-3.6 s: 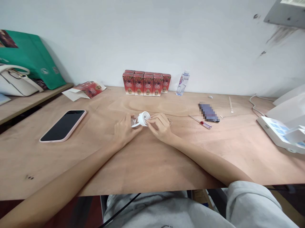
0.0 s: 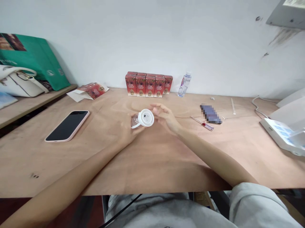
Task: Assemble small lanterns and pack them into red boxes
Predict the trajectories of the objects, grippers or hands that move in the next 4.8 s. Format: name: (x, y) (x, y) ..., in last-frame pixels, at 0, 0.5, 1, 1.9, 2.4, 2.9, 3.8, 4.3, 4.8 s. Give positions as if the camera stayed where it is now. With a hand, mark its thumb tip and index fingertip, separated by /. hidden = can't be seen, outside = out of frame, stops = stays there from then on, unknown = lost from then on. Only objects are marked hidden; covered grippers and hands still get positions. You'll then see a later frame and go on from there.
right hand: (154, 111)/(152, 107) (163, 116)/(163, 115) (157, 119)/(157, 120) (153, 120)/(154, 122) (153, 121)/(154, 122) (151, 123)/(153, 124) (152, 126)/(154, 128) (152, 126)/(153, 130) (152, 122)/(151, 122)

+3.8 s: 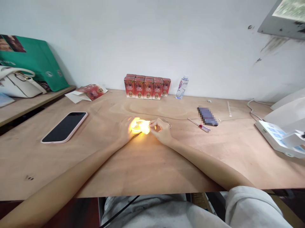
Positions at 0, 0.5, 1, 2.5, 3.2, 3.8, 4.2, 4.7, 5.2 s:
right hand: (150, 127)/(151, 129) (150, 128)/(151, 131) (150, 124)/(149, 124) (152, 121)/(151, 122) (151, 121)/(151, 122) (150, 121)/(151, 123) (149, 124)/(153, 121) (146, 129)/(146, 122) (144, 132)/(145, 124)

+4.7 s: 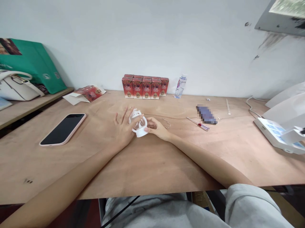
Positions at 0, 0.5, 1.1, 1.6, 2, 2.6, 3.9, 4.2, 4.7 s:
small white lantern: (138, 123) (139, 124) (132, 116) (132, 116) (132, 116) (138, 123) (140, 124) stops
thin wire lantern handle: (167, 124) (167, 124) (157, 124) (149, 124) (143, 124) (154, 120) stops
left hand: (135, 124)/(141, 116) (143, 131)/(136, 110) (137, 122)/(129, 114) (136, 122)/(131, 112) (136, 121)/(126, 114) (139, 124)/(135, 121) (139, 125)/(138, 123) stops
right hand: (145, 130)/(145, 123) (143, 133)/(144, 124) (157, 129)/(154, 121) (159, 129)/(157, 127) (149, 126)/(144, 125) (155, 114)/(156, 120) (155, 115)/(155, 120) stops

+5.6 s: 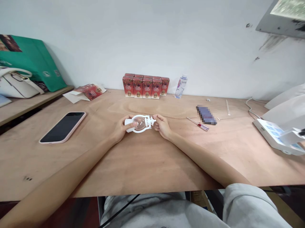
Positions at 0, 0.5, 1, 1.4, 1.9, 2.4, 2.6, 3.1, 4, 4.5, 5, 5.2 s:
thin wire lantern handle: (154, 120) (154, 118) (155, 118) (154, 118) (155, 118) stops
right hand: (153, 115)/(155, 120) (152, 114)/(154, 119) (153, 114)/(155, 119) (153, 114)/(154, 119) (154, 116)/(154, 118) (156, 114)/(155, 115) (158, 112)/(157, 113) (161, 111)/(160, 111) (159, 113)/(162, 113) stops

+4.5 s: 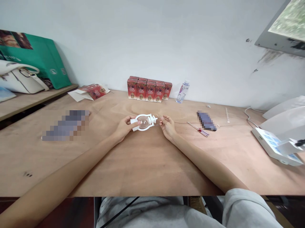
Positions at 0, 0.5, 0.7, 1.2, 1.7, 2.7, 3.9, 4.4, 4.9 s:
small white lantern: (143, 122) (145, 123) (145, 122) (145, 123) (144, 123) (142, 117) (160, 118) stops
red cardboard lantern box: (91, 92) (91, 92) (91, 92) (91, 92) (91, 92) (91, 92) (93, 91) (100, 95) (136, 129)
left hand: (142, 123)/(138, 121) (143, 123)/(139, 121) (143, 123)/(139, 121) (143, 123)/(139, 121) (141, 122)/(139, 121) (138, 118)/(137, 120) (99, 91)/(97, 89) (95, 86)/(100, 91) unknown
right hand: (160, 117)/(164, 117) (160, 118)/(164, 117) (160, 118)/(164, 117) (160, 118)/(164, 117) (159, 117)/(163, 117) (144, 132)/(155, 112) (157, 123)/(166, 112) (146, 140)/(141, 136) (140, 143)/(136, 135)

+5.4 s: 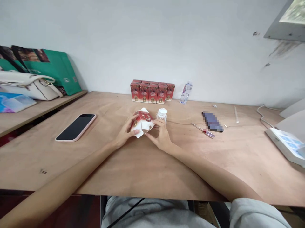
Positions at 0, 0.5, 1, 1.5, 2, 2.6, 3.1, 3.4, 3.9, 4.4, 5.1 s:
left hand: (140, 131)/(140, 115) (144, 143)/(144, 118) (140, 133)/(142, 117) (138, 127)/(140, 117) (141, 131)/(139, 117) (139, 132)/(144, 122) (142, 136)/(147, 125) (141, 132)/(146, 126) (140, 140)/(148, 126) (143, 134)/(144, 121) (137, 129)/(141, 129)
right hand: (147, 134)/(152, 121) (147, 135)/(153, 124) (145, 139)/(150, 124) (147, 137)/(141, 132) (149, 133)/(146, 125) (149, 133)/(144, 127) (152, 132)/(143, 127) (147, 136)/(144, 131) (148, 136)/(144, 128) (153, 130)/(146, 127) (150, 137)/(143, 134)

